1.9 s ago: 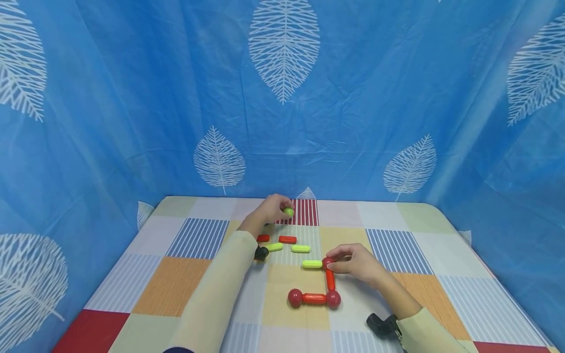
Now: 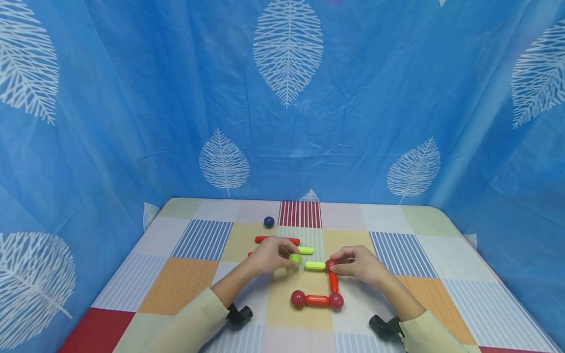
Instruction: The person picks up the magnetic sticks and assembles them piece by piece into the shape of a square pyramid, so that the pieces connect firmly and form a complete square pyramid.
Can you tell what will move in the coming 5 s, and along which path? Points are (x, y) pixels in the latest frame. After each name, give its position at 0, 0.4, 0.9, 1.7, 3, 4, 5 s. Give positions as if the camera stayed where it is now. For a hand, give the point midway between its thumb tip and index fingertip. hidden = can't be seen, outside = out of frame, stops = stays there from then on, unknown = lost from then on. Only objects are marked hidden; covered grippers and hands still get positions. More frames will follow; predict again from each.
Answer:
red magnetic stick: (251, 255) (251, 255) (251, 255) hidden (259, 257) (288, 272) (297, 279)
left hand: (301, 263) (301, 268) (303, 268) (277, 256) (265, 260) (293, 273) (298, 278)

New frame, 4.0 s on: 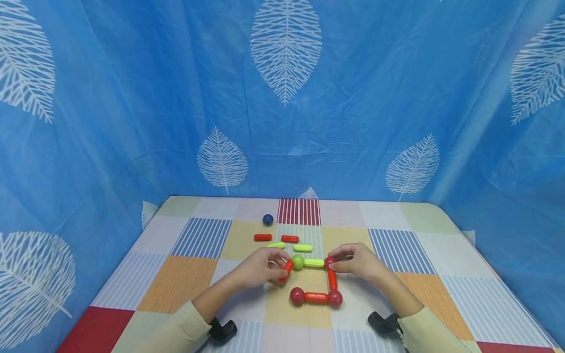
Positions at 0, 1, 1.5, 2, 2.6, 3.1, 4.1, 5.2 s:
red magnetic stick: (287, 271) (296, 277) (297, 277) (299, 274) stops
yellow-green magnetic stick: (276, 246) (276, 246) (276, 246) (276, 246) (276, 246) (277, 246) (279, 247) (302, 278)
left hand: (292, 271) (297, 276) (298, 276) (286, 264) (274, 247) (279, 248) (284, 249) (307, 281)

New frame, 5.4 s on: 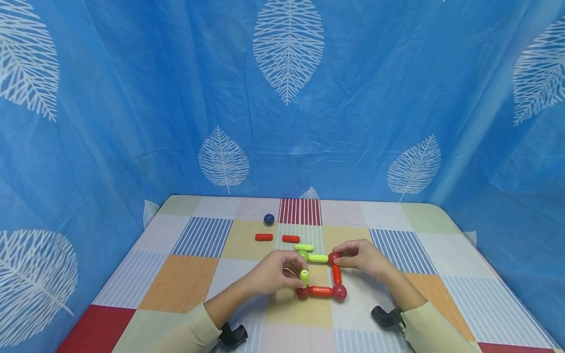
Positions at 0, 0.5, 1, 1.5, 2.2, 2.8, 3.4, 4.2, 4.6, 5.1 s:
magnetic stick and ball frame: (320, 276) (319, 275) (322, 273) (331, 267) stops
red magnetic stick: (302, 271) (302, 271) (304, 274) (321, 277) stops
yellow-green magnetic stick: (304, 277) (304, 279) (310, 282) (337, 279) stops
left hand: (309, 280) (300, 261) (304, 261) (311, 267) (304, 257) (309, 247) (309, 249) (309, 251) (307, 248) (307, 247)
right hand: (335, 259) (336, 264) (345, 290) (354, 268) stops

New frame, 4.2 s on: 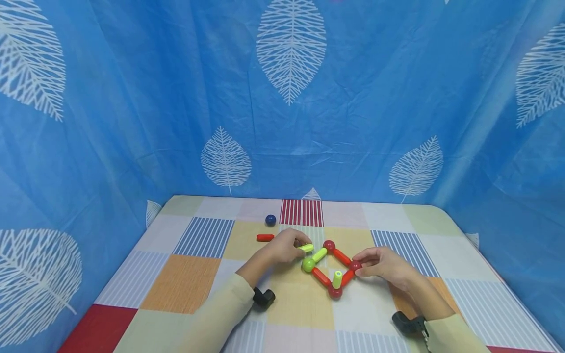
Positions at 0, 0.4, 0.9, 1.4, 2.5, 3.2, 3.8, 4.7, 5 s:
green magnetic ball: (308, 265) (308, 265) (308, 265) (308, 265) (317, 281) (330, 285) stops
red magnetic stick: (321, 277) (321, 277) (321, 277) (321, 277) (334, 281) (343, 274) stops
yellow-green magnetic stick: (337, 279) (337, 279) (337, 279) (337, 279) (355, 272) (356, 256) stops
yellow-green magnetic stick: (305, 248) (304, 245) (305, 245) (311, 252) (317, 268) (332, 273) stops
left hand: (311, 252) (308, 249) (309, 247) (314, 255) (316, 252) (311, 261) (305, 255) (277, 236) (274, 240)

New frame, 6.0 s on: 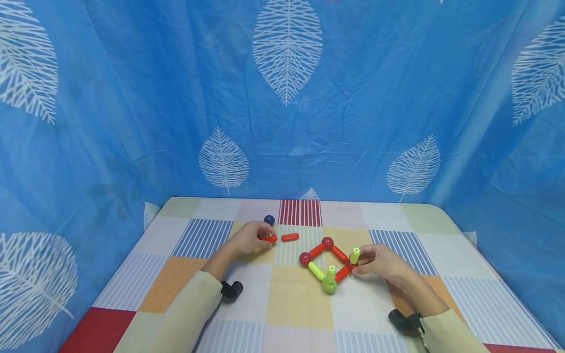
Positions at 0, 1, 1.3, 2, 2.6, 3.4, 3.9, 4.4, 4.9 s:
green magnetic ball: (329, 285) (329, 285) (329, 285) (338, 285) (344, 284) (347, 261) stops
red magnetic stick: (343, 274) (343, 274) (343, 274) (345, 266) (342, 265) (334, 251) stops
yellow-green magnetic stick: (355, 255) (355, 255) (355, 255) (351, 247) (345, 243) (324, 232) stops
yellow-green magnetic stick: (331, 274) (331, 274) (331, 274) (340, 274) (348, 273) (350, 251) stops
red magnetic stick: (269, 238) (302, 244) (306, 248) (307, 258) (311, 267) (329, 273) stops
left hand: (276, 243) (306, 245) (309, 249) (307, 265) (313, 247) (306, 261) (301, 254) (289, 232) (294, 237)
right hand: (355, 269) (355, 270) (355, 269) (352, 262) (350, 285) (349, 264) stops

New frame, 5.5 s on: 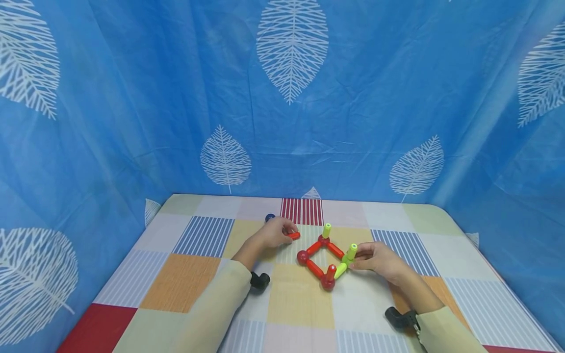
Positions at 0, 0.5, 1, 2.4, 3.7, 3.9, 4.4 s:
green magnetic ball: (349, 261) (349, 261) (348, 261) (349, 261) (332, 246) stops
red magnetic stick: (335, 251) (335, 251) (335, 251) (335, 251) (317, 244) stops
yellow-green magnetic stick: (327, 231) (327, 231) (327, 231) (327, 231) (304, 233) stops
yellow-green magnetic stick: (352, 251) (352, 251) (352, 251) (352, 251) (335, 235) stops
red magnetic stick: (293, 235) (294, 235) (298, 238) (304, 246) (301, 259) stops
left hand: (296, 239) (297, 239) (302, 239) (308, 250) (303, 272) stops
right hand: (351, 263) (351, 264) (351, 263) (351, 263) (338, 276) stops

